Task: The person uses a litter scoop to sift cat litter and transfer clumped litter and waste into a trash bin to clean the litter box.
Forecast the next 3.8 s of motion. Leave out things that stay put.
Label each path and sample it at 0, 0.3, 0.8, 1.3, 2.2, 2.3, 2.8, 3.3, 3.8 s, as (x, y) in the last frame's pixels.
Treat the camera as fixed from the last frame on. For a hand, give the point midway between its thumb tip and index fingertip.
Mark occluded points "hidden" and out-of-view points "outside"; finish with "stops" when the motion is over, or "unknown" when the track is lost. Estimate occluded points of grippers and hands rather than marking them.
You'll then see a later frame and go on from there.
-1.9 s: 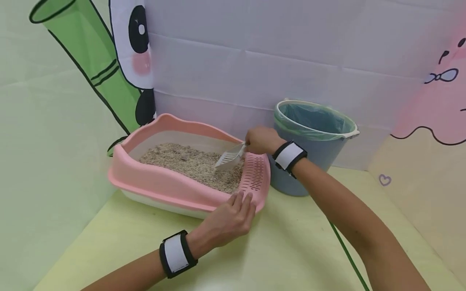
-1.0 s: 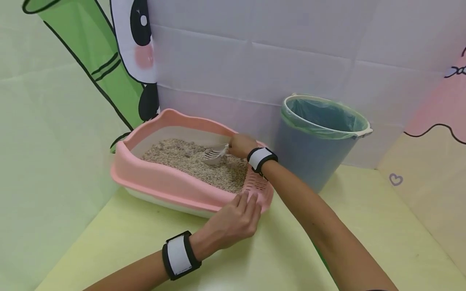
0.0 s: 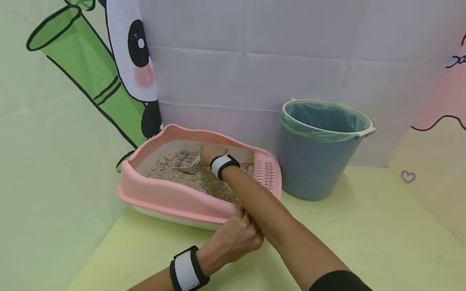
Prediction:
white slotted litter scoop: (189, 166) (180, 163) (189, 144) (202, 122) (211, 126) (218, 137) (237, 152) (238, 145) hidden
left hand: (249, 228) (247, 232) (255, 218) stops
right hand: (198, 160) (187, 163) (200, 151) (214, 134) (227, 134) (233, 141) (252, 148) (257, 144) unknown

